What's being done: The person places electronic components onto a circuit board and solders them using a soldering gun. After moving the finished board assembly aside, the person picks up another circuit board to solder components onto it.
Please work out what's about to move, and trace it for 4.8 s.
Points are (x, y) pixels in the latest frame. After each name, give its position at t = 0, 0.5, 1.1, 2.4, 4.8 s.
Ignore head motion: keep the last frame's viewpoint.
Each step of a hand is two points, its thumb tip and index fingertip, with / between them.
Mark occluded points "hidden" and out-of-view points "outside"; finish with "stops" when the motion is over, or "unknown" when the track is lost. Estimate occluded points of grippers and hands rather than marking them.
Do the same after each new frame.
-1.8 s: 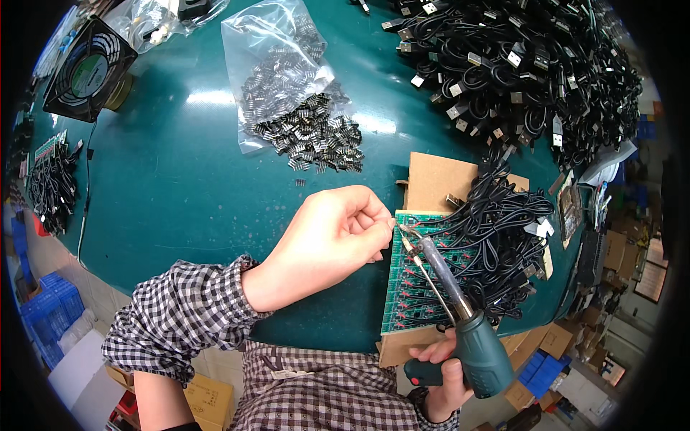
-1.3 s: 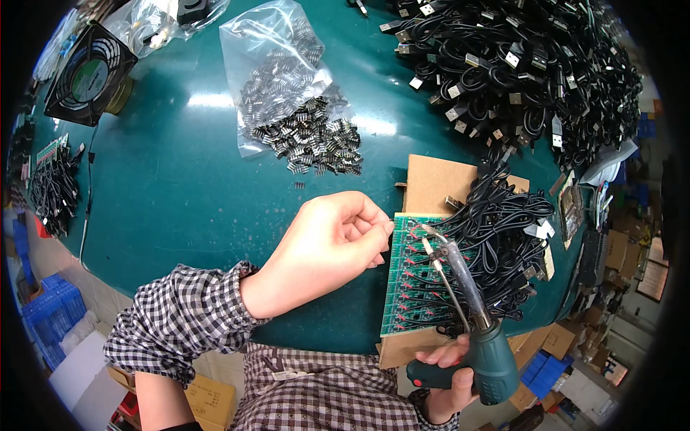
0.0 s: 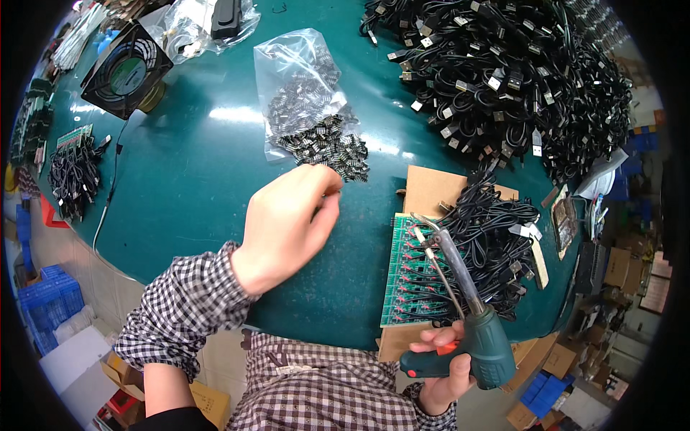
green soldering gun: (481, 318) (478, 295) (460, 293) (475, 332) (461, 320)
small black pin connector: (340, 192) (418, 320) (407, 328) (393, 234) hidden
left hand: (329, 200)/(331, 192) (404, 324)/(402, 301) (390, 336)/(397, 331) (391, 238)/(385, 240) unknown
right hand: (466, 353)/(461, 319) (419, 324)/(441, 308) (408, 323)/(425, 316) (461, 368)/(458, 330) (446, 355)/(451, 324)

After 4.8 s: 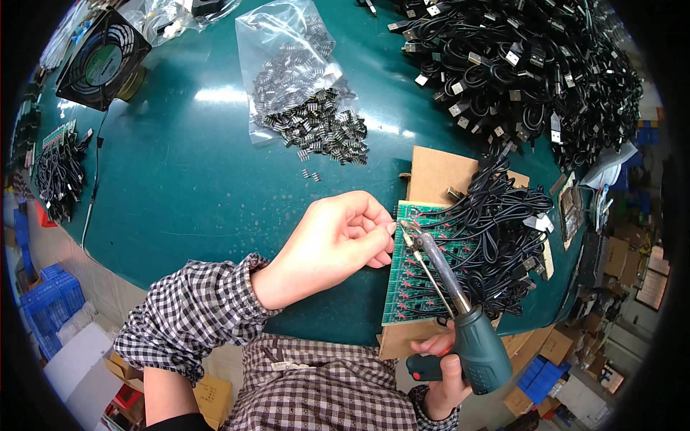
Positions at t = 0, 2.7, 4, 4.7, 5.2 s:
green soldering gun: (468, 317) (478, 329) (489, 322) (487, 318) (478, 299)
small black pin connector: hidden hidden (323, 172) (305, 195) (421, 327)
right hand: (452, 356)/(457, 320) (462, 365)/(458, 332) (474, 362)/(469, 322) (475, 362)/(465, 320) (415, 340)/(451, 307)

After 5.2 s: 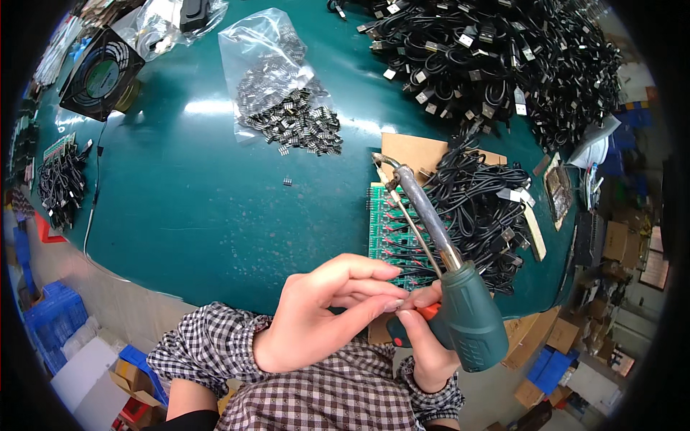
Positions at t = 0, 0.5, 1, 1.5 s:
green soldering gun: (458, 275) (456, 283) (474, 307) (475, 311)
small black pin connector: (402, 304) (400, 316) (372, 232) (366, 225)
left hand: (383, 303)/(387, 269) (385, 322)/(393, 308) (363, 232)/(363, 232) (358, 226)/(357, 224)
right hand: (399, 320)/(431, 283) (401, 323)/(427, 296) (431, 338)/(448, 316) (433, 340)/(438, 327)

